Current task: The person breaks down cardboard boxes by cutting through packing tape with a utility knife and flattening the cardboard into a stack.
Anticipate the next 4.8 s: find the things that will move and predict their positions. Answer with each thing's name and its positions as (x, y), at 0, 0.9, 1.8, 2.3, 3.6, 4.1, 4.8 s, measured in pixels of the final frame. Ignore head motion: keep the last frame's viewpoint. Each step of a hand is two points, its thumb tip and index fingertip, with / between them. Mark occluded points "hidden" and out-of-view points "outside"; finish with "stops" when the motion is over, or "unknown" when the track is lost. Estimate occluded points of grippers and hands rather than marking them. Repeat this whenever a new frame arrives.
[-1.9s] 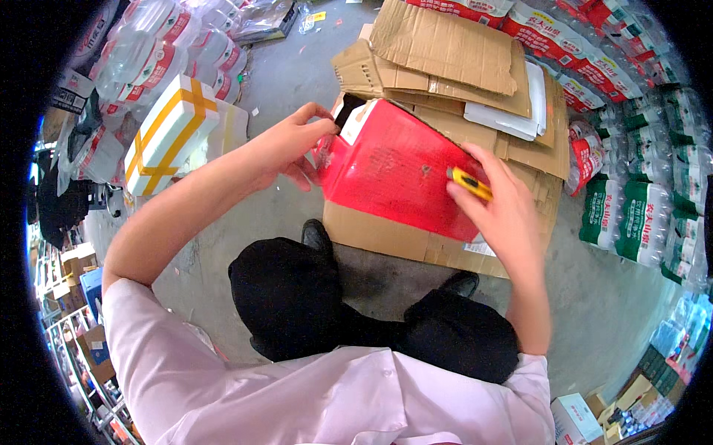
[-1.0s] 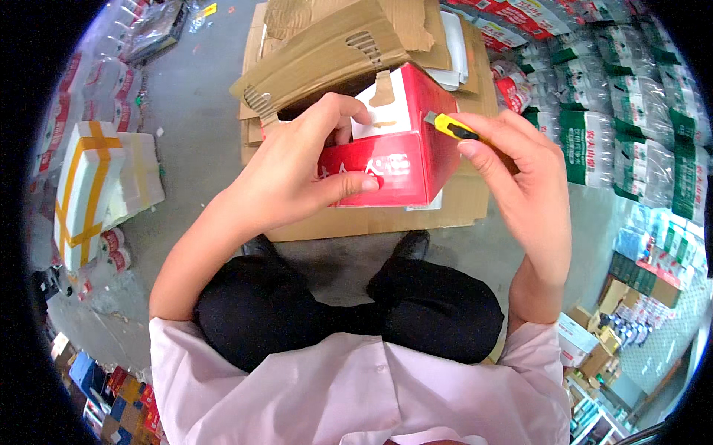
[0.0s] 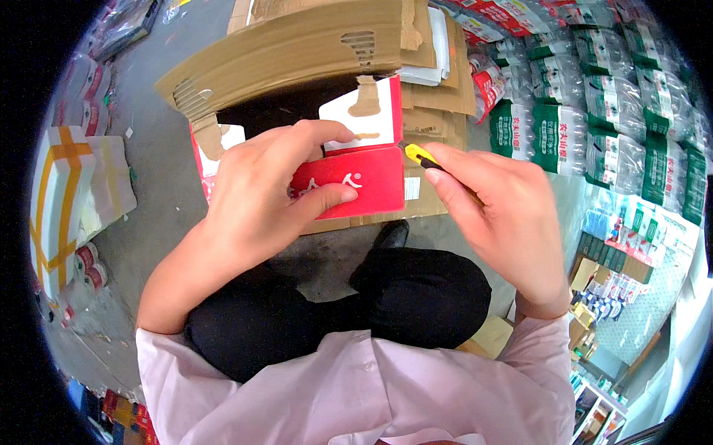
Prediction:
red printed cardboard box: (310, 122) (324, 114) (297, 101) (295, 130) (297, 156) stops
yellow utility knife: (429, 161) (444, 111) (361, 66) (365, 85) (372, 97) (247, 174) (249, 191)
left hand: (340, 194)/(342, 138) (361, 195)/(349, 141) (306, 134)/(258, 160) (301, 176)/(280, 183) (240, 226)/(263, 200) (247, 227)/(267, 207) (263, 225)/(262, 221)
right hand: (440, 178)/(434, 151) (425, 120)/(434, 83) (352, 76)/(354, 43) (347, 95)/(340, 79) (360, 100)/(359, 80) (260, 183)/(269, 164) (279, 200)/(278, 191)

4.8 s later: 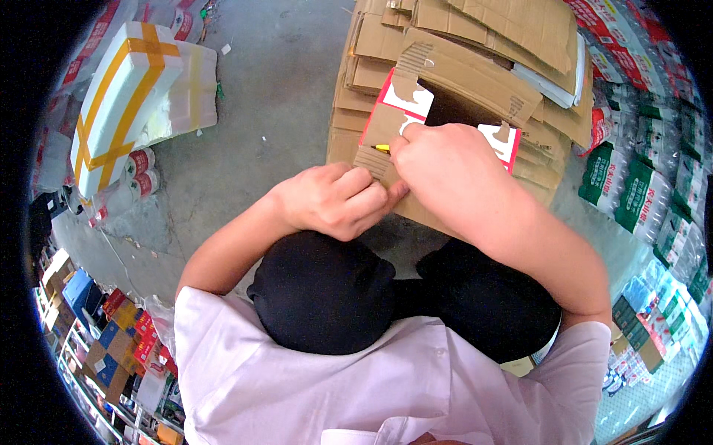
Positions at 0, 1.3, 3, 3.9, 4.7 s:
red printed cardboard box: (448, 128) (473, 162) (435, 116) (458, 24) (547, 38)
yellow utility knife: (383, 148) (502, 179) (519, 112) (611, 188) (568, 187)
left hand: (384, 189)/(387, 184) (418, 178)/(432, 136) (384, 87)/(380, 80) outside (525, 18)/(514, 10)
right hand: (416, 169)/(416, 159) (507, 189)/(514, 173) (485, 117)/(551, 94) (602, 166)/(599, 162) (588, 183)/(565, 151)

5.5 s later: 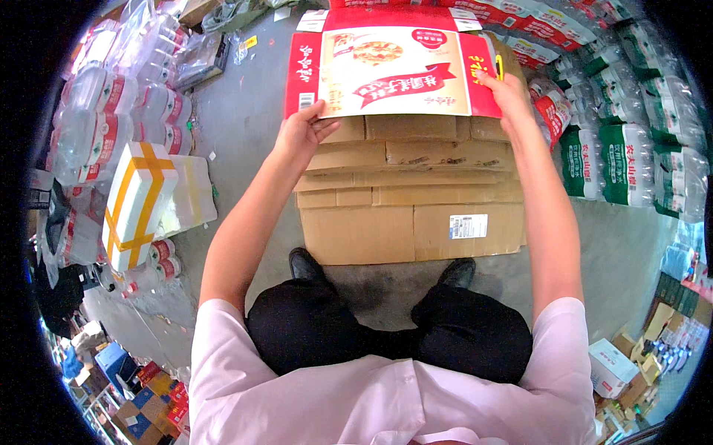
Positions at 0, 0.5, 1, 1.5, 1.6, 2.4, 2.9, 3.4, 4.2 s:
red printed cardboard box: (390, 61) (382, 70) (463, 83) (482, 173) (471, 177) (466, 195) (399, 127) (385, 88) (368, 117)
yellow utility knife: (499, 69) (492, 76) (585, 135) (559, 241) (549, 241) (543, 249) (497, 143) (466, 80) (526, 127)
loose brown cardboard sheet: (422, 58) (422, 58) (422, 58) (422, 58) (422, 58) (421, 47) (415, 26) (406, 35) (417, 62)
bunch of flattened cardboard pieces: hidden hidden (343, 78) (350, 70) (341, 67) (374, 63) (399, 46) (402, 47) (345, 73)
left hand: (321, 102)/(326, 101) (320, 107)/(326, 107) (330, 108)/(346, 111) (331, 79)/(345, 85) (334, 76)/(347, 83) (329, 53)/(341, 58) (322, 36)/(336, 41) (320, 38)/(335, 41) (332, 78)/(345, 82)
right hand: (479, 74)/(477, 74) (471, 78)/(471, 71) (566, 133)/(566, 119) (546, 237)/(549, 220) (538, 238)/(541, 221) (528, 248)/(531, 233) (479, 143)/(476, 132) (442, 82)/(445, 83) (522, 107)/(513, 107)

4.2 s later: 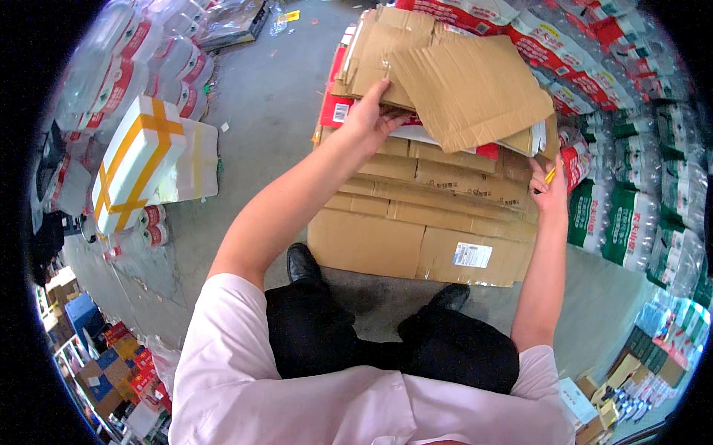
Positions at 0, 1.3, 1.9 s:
yellow utility knife: (550, 175) (555, 163) (507, 131)
loose brown cardboard sheet: (474, 89) (456, 91) (441, 56)
bunch of flattened cardboard pieces: (396, 78) (387, 66) (387, 66)
left hand: (384, 81)/(393, 87) (393, 131)/(395, 84) (358, 76)/(381, 71)
right hand: (551, 156)/(543, 152) (536, 153)/(542, 151) (487, 130)/(491, 105)

